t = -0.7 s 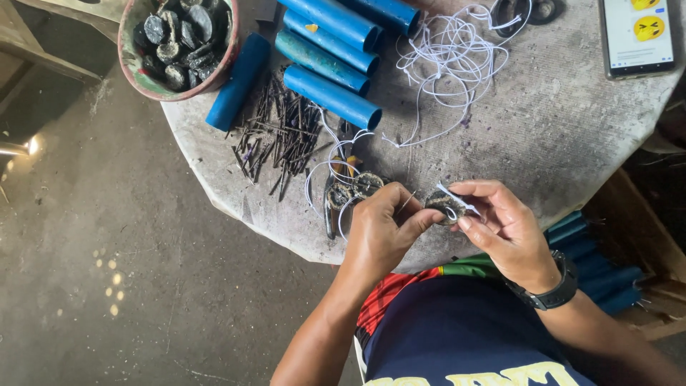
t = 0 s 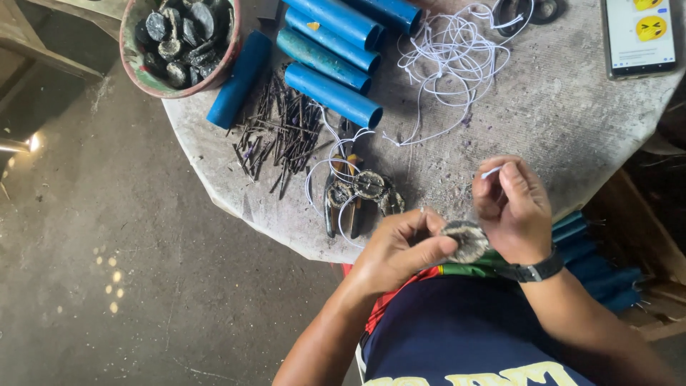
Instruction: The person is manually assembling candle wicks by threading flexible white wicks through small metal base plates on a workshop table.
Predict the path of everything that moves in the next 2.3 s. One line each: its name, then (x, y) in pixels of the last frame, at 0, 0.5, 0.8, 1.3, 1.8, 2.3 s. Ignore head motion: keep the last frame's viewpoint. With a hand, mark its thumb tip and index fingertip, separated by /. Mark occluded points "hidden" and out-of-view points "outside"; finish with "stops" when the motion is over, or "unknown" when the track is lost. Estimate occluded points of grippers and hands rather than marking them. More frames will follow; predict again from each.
dark round base plate with white wick: (464, 241) (327, 186) (364, 198) (371, 196) stops
left hand: (457, 247)/(446, 246) (316, 203)/(312, 197) (362, 202)/(350, 189) (252, 191)/(258, 184) (227, 180)/(238, 175) (211, 188)/(225, 182)
right hand: (506, 166)/(482, 170) (529, 176)/(517, 166) (517, 182)/(506, 172) (494, 166)/(483, 156) (264, 61)/(261, 55) (199, 35)/(191, 23)

